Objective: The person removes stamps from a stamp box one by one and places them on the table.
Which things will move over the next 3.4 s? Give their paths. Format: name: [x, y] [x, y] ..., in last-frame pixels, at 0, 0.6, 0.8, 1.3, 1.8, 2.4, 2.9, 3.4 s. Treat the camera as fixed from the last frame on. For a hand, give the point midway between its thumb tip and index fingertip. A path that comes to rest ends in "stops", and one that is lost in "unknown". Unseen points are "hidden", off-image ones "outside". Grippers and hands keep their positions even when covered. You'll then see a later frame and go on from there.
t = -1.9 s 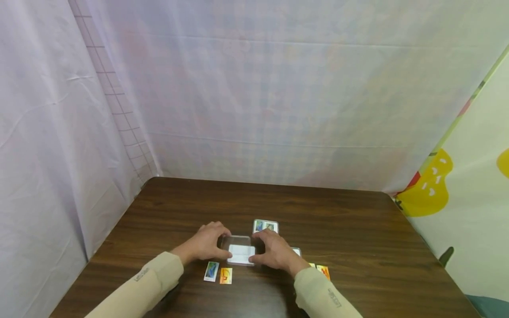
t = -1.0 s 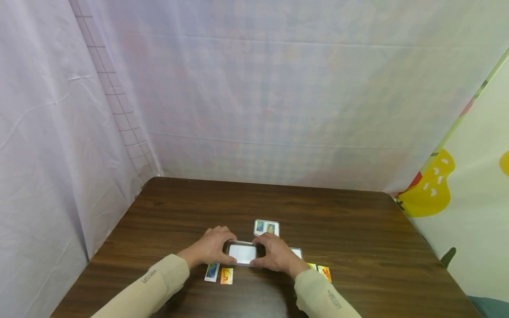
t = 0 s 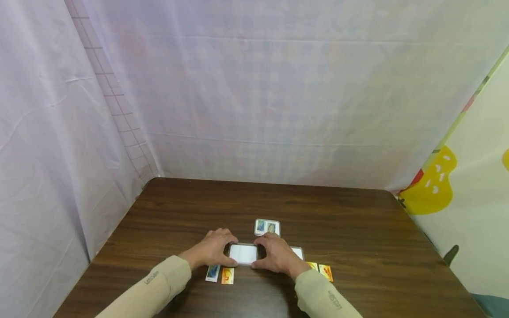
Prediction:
left hand: [245, 251] [245, 252] [245, 252] [246, 250] [248, 243] [257, 233] [262, 226] [264, 225]
right hand: [261, 252] [261, 252] [261, 253] [261, 252] [260, 247] [268, 235] [274, 225] [282, 225]

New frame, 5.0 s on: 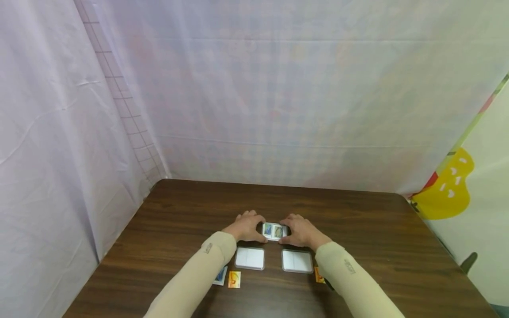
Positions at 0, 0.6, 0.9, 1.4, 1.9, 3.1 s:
clear plastic box lid: [274, 231] [275, 231] [275, 230] [280, 227] [290, 225] [325, 238]
right hand: [287, 229] [286, 229] [287, 228] [292, 227] [300, 224] [335, 237]

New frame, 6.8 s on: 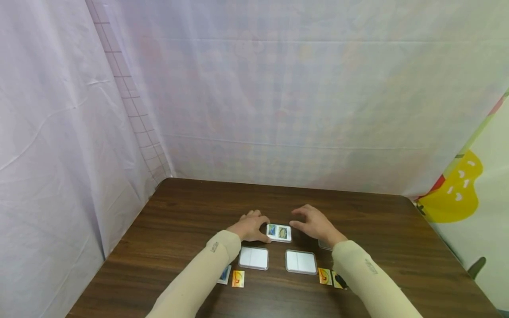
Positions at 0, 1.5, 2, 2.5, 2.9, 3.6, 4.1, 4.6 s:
right hand: [298, 216] [293, 226] [293, 227] [293, 227] [294, 226] [294, 224] [297, 223] [300, 221]

